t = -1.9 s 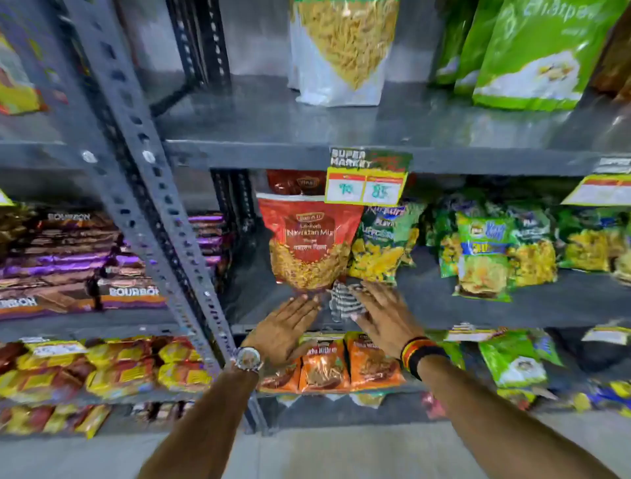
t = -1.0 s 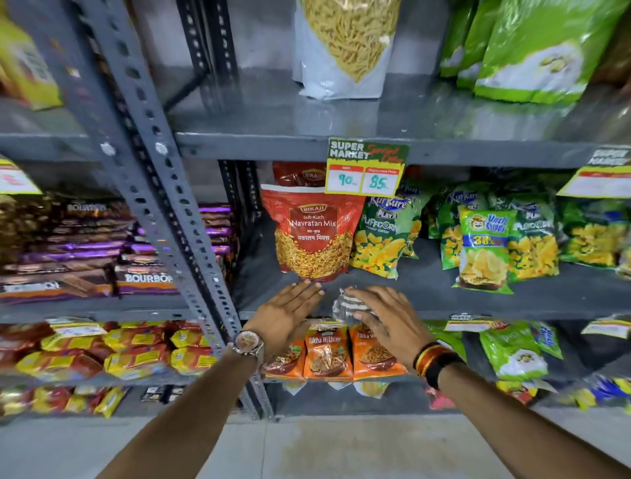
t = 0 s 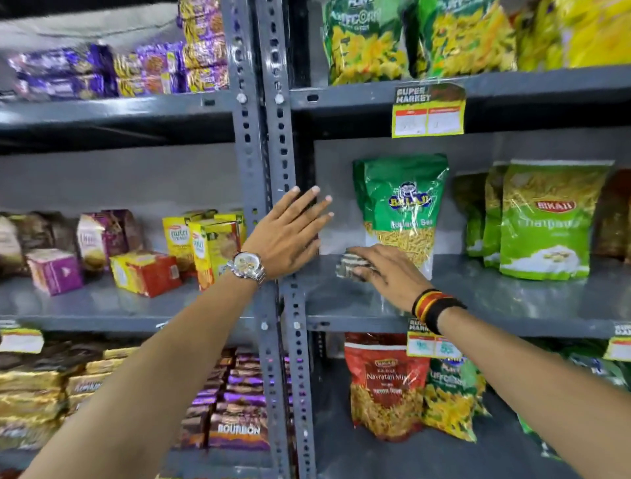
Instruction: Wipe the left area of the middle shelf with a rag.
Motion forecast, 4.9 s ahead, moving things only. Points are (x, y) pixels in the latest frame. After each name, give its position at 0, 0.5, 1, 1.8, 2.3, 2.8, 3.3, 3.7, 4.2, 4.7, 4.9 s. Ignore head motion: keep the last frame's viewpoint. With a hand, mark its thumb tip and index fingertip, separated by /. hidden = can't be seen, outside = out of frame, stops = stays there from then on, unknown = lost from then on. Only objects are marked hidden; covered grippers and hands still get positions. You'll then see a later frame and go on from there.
grey checkered rag: (352, 266) (322, 249) (315, 255) (316, 279) (317, 288) (314, 297) (328, 303) (342, 306) (322, 272) (318, 268) (317, 253)
right hand: (361, 267)/(354, 249) (322, 248)/(318, 236) (316, 257)/(313, 249) (324, 282)/(313, 274) (322, 288)/(309, 279) (315, 303)/(301, 292) (337, 306)/(320, 294) (352, 308)/(334, 295) (331, 274)/(313, 262) (328, 268)/(310, 262) (326, 252)/(308, 245)

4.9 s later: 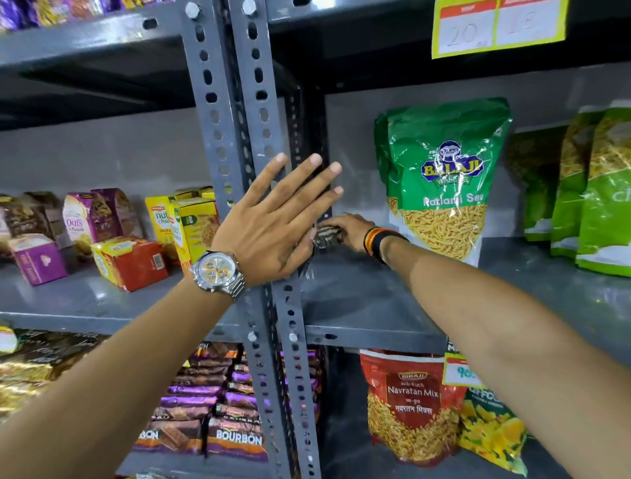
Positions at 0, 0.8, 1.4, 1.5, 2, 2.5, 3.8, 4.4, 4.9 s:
grey checkered rag: (327, 237) (352, 259) (384, 295) (390, 321) (430, 339) (450, 281) (459, 280) (446, 269) (495, 288)
left hand: (312, 222)/(335, 175) (314, 225)/(337, 177) (313, 226)/(336, 178) (313, 227)/(335, 179) (328, 259)/(338, 210) (409, 338)/(392, 294) (412, 341)/(390, 297) (415, 340)/(391, 296) (410, 341)/(389, 300)
right hand: (339, 236)/(317, 228) (373, 260)/(346, 245) (409, 300)/(382, 281) (423, 321)/(389, 302) (470, 335)/(429, 316) (472, 280)/(441, 264) (485, 279)/(456, 265) (466, 270)/(441, 254) (522, 284)/(481, 272)

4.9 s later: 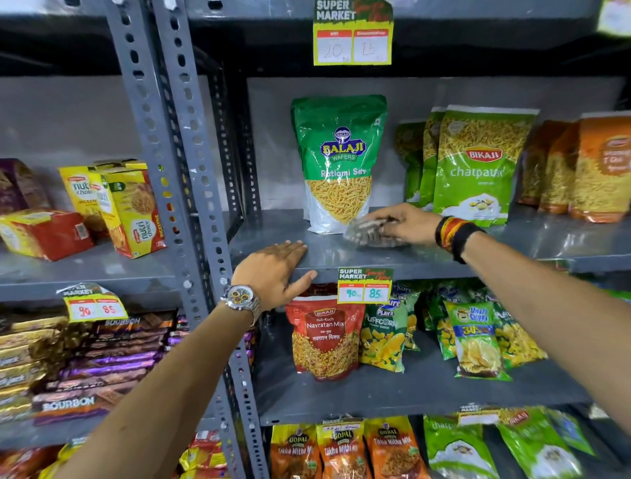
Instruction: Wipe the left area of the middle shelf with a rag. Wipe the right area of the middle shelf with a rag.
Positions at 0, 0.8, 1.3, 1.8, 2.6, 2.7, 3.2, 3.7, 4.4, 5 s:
grey checkered rag: (370, 233) (365, 266) (415, 210) (382, 219) (372, 196) (367, 200) (374, 214) (388, 222) (410, 247) (429, 239)
left hand: (312, 274)/(300, 249) (313, 274)/(301, 250) (379, 274)/(370, 246) (378, 271)/(372, 244) (376, 271)/(373, 242) (375, 272)/(372, 242) (376, 272)/(373, 242) (378, 272)/(373, 245) (384, 271)/(368, 244) (386, 270)/(370, 244)
right hand: (385, 229)/(362, 223) (390, 261)/(365, 253) (434, 208)/(415, 197) (389, 224)/(376, 208) (377, 200)/(368, 192) (370, 203)/(363, 195) (376, 220)/(365, 212) (395, 223)/(381, 215) (419, 248)/(400, 238) (438, 238)/(421, 228)

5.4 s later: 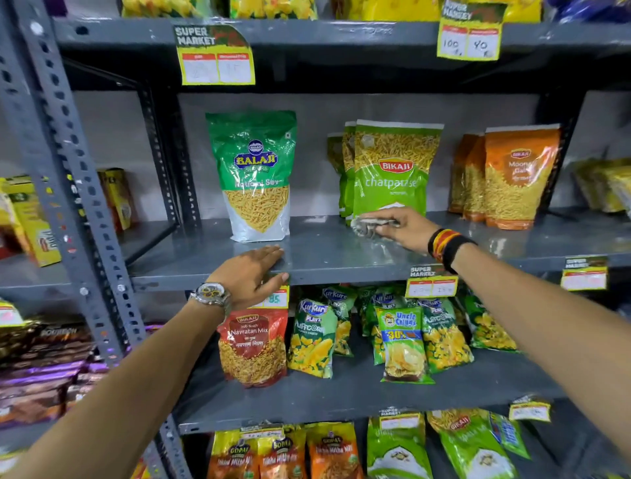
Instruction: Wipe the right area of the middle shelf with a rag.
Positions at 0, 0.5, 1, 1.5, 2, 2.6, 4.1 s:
grey checkered rag: (369, 226) (366, 236) (379, 260) (386, 261) (386, 258) (390, 234) (434, 238)
left hand: (286, 274)/(281, 252) (350, 270)/(338, 247) (351, 271)/(339, 248) (351, 272)/(338, 249) (351, 271)/(339, 249) (385, 272)/(365, 246) (362, 271)/(335, 246)
right hand: (378, 231)/(364, 219) (374, 237)/(361, 229) (395, 260)/(376, 250) (400, 262)/(382, 252) (401, 258)/(382, 249) (396, 234)/(382, 227) (441, 238)/(425, 230)

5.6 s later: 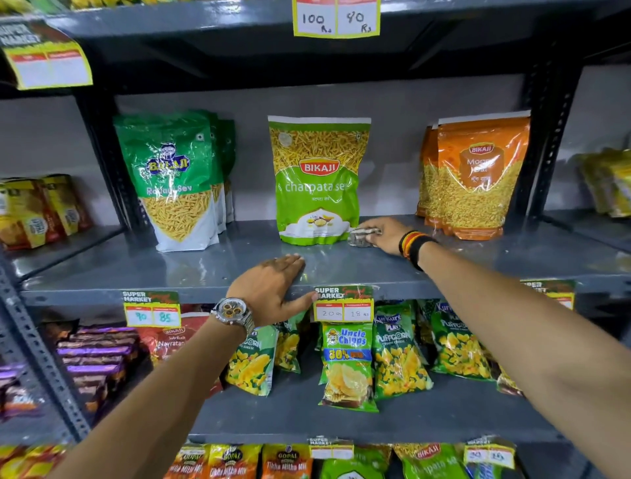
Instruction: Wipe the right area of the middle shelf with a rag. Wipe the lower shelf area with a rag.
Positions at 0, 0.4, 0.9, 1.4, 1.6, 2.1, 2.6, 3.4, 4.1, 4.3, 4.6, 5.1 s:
grey checkered rag: (362, 237) (355, 250) (387, 246) (407, 228) (387, 209) (363, 217) (361, 222) (375, 255) (403, 252) (401, 279) (458, 214) (395, 232)
left hand: (317, 294)/(302, 258) (319, 294)/(300, 265) (319, 293)/(305, 259) (370, 287)/(353, 251) (371, 288)/(356, 253) (369, 290)/(357, 250) (367, 290)/(358, 249) (368, 290)/(348, 251) (356, 292)/(334, 258) (357, 294)/(337, 256) (388, 291)/(365, 252) (394, 291)/(370, 251)
right hand: (369, 237)/(359, 232) (365, 251)/(348, 242) (397, 249)/(378, 235) (417, 230)/(401, 217) (394, 210)/(385, 201) (365, 220)/(359, 214) (358, 227)/(352, 217) (388, 256)/(369, 246) (412, 254)/(396, 241) (417, 283)/(395, 268) (467, 216)/(454, 203) (405, 235)/(389, 227)

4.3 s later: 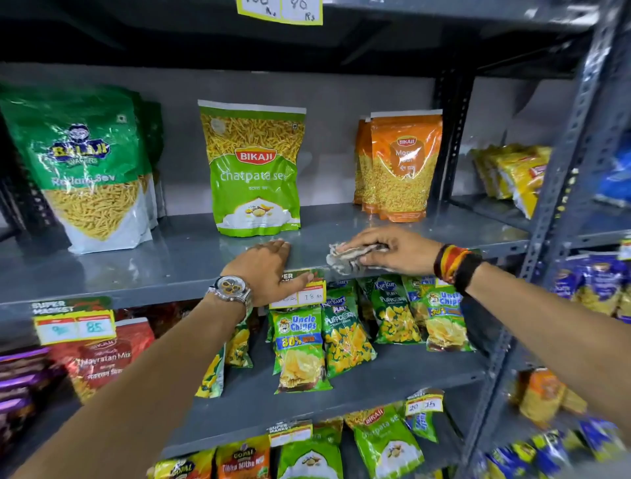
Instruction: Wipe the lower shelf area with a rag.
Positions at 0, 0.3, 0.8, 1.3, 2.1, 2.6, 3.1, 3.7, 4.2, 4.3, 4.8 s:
grey checkered rag: (349, 258) (391, 199) (337, 218) (396, 223) (443, 218) (422, 221) (441, 238) (470, 231) (470, 199) (466, 195) (438, 198)
left hand: (310, 276)/(286, 243) (338, 270)/(313, 237) (343, 270)/(317, 237) (346, 271)/(319, 237) (343, 271)/(319, 238) (414, 262)/(384, 232) (415, 261)/(387, 231) (412, 262)/(385, 233) (449, 255)/(417, 229) (451, 255)/(420, 227) (458, 251)/(427, 219)
right hand: (363, 260)/(343, 248) (398, 200)/(387, 189) (346, 220)/(332, 214) (405, 225)/(390, 215) (453, 223)/(434, 209) (430, 220)/(414, 215) (453, 235)/(435, 228) (482, 234)/(464, 224) (481, 201)/(467, 191) (476, 197)/(463, 189) (447, 199)/(440, 192)

